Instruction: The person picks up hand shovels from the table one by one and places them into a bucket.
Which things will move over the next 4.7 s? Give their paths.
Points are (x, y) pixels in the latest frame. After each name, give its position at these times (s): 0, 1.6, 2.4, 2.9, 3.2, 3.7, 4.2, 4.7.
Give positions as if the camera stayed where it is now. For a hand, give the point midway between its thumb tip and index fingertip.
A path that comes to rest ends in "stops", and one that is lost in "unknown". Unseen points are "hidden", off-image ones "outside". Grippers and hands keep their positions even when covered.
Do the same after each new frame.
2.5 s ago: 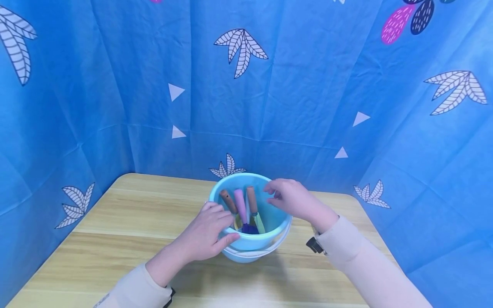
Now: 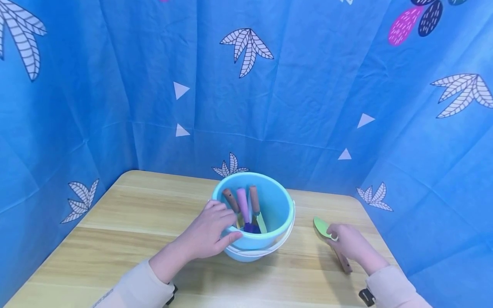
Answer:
green hand shovel with wooden handle: (331, 240) (332, 242) (332, 240) (333, 231) (332, 226) (331, 220) (328, 218) (326, 217)
right hand: (325, 240) (332, 256) (332, 252) (337, 243) (338, 237) (338, 227) (334, 222) (336, 216)

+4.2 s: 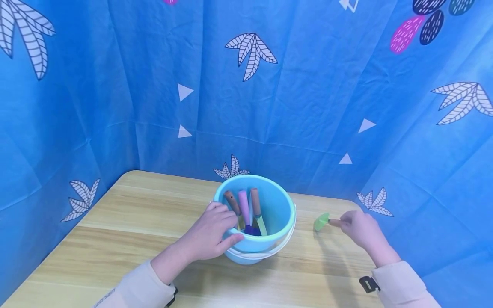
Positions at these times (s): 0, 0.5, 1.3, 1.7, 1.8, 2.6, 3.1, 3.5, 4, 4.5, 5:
green hand shovel with wooden handle: (330, 222) (329, 220) (327, 223) (326, 221) (326, 220) (328, 207) (327, 196) (320, 188) (313, 187) (299, 191) (288, 199)
right hand: (335, 226) (337, 220) (335, 216) (334, 213) (334, 211) (336, 198) (339, 186) (335, 178) (327, 177) (313, 179) (298, 187)

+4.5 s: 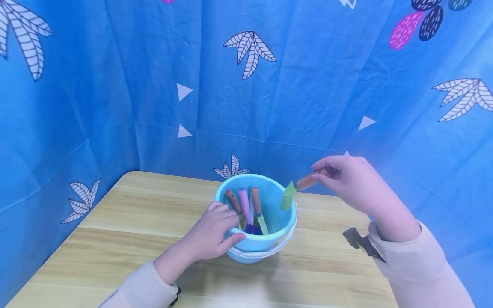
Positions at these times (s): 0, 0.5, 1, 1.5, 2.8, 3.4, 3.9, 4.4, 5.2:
green hand shovel with wooden handle: (297, 187) (287, 195) (277, 206) (268, 216) (261, 224) (258, 220) (257, 219) (257, 218) (254, 214)
right hand: (311, 175) (297, 183) (285, 195) (274, 202) (261, 215) (257, 206) (255, 202) (253, 199) (254, 195)

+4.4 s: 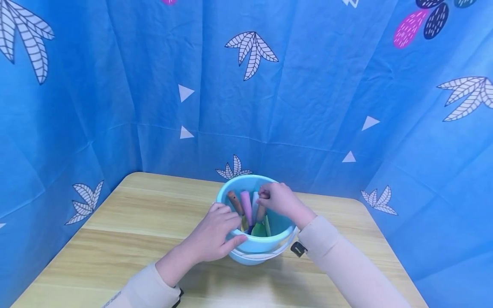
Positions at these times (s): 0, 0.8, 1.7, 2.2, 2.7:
right hand: (255, 201) (256, 196) (267, 206) (270, 211) unknown

